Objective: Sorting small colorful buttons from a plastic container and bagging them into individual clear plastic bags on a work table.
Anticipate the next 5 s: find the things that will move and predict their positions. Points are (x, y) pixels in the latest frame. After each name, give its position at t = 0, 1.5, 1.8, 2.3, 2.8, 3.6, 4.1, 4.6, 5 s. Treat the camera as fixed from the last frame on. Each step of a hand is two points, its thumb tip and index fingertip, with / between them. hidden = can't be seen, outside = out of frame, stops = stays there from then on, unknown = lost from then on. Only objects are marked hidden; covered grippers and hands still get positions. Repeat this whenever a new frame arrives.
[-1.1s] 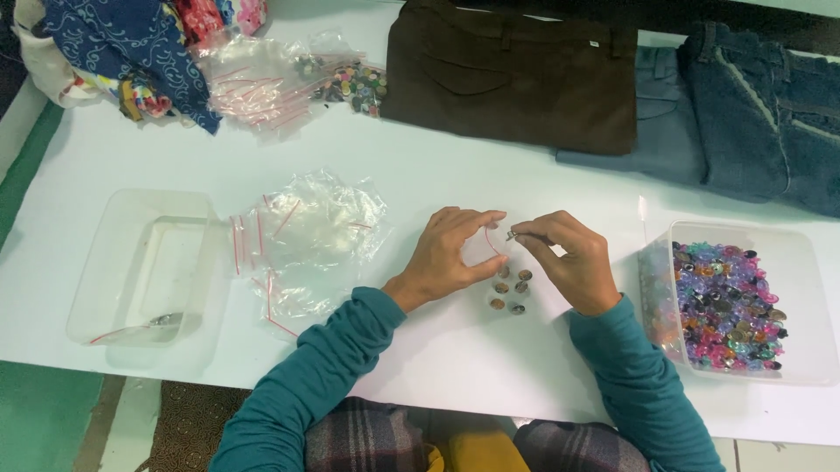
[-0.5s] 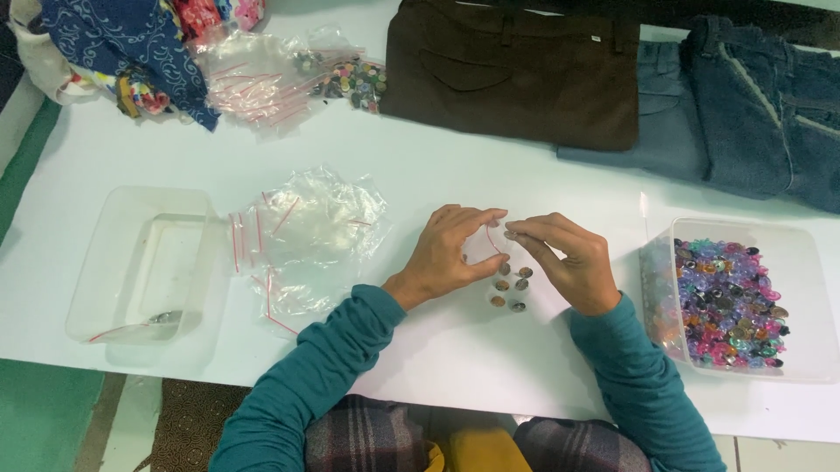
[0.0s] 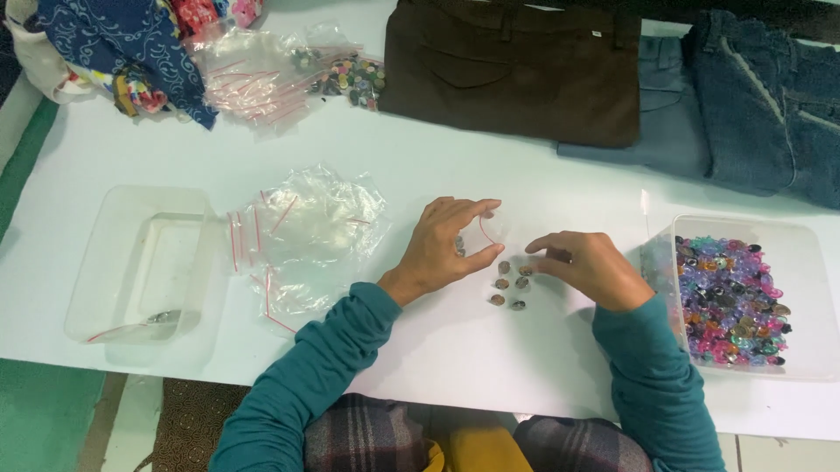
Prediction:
dark gray oval button: (521, 282) (521, 282) (521, 282) (522, 281) hidden hidden hidden (507, 240) hidden
gray-brown oval button: (501, 283) (501, 283) (501, 283) (501, 283) (504, 282) (515, 237) hidden hidden hidden
left hand: (499, 249)/(497, 203) (507, 259)/(505, 211) stops
right hand: (540, 266)/(530, 248) (526, 234)/(520, 227) (523, 232)/(517, 227) (528, 279)/(520, 261) (512, 278)/(505, 271) (525, 235)/(520, 228) (525, 234)/(521, 226) (522, 238)/(516, 229) (534, 283)/(530, 264)

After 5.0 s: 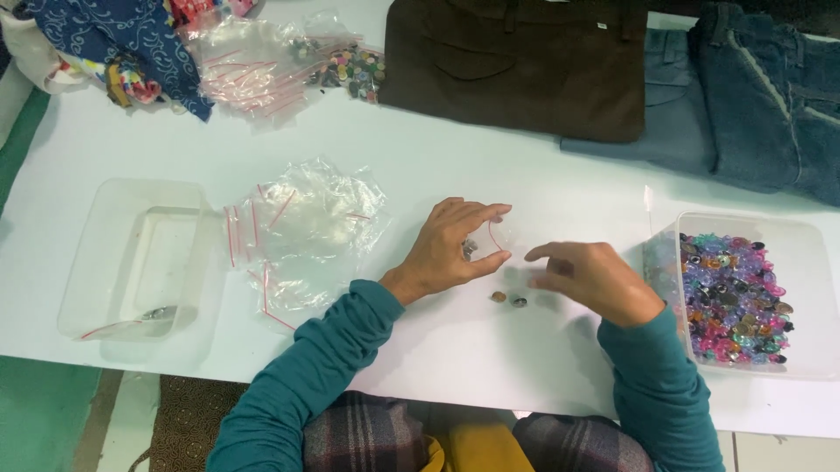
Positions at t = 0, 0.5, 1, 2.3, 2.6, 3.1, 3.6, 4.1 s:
small clear zip bag: (490, 239) (489, 240) (492, 242) (493, 238) (485, 228) (519, 225) (517, 225) (509, 226)
amber oval button: (499, 296) (496, 299) (529, 239) hidden hidden hidden hidden hidden
left hand: (507, 256)/(508, 208) (508, 256)/(509, 207) (510, 260)/(512, 212) (511, 255)/(510, 208) (509, 242)/(484, 200) (504, 235)/(503, 218) stops
right hand: (535, 280)/(531, 260) (490, 310)/(479, 299) (536, 245)/(536, 236) (539, 235)/(533, 219) (492, 260)/(502, 222) (513, 231)/(510, 228) (524, 222)/(521, 218) (516, 233)/(517, 224)

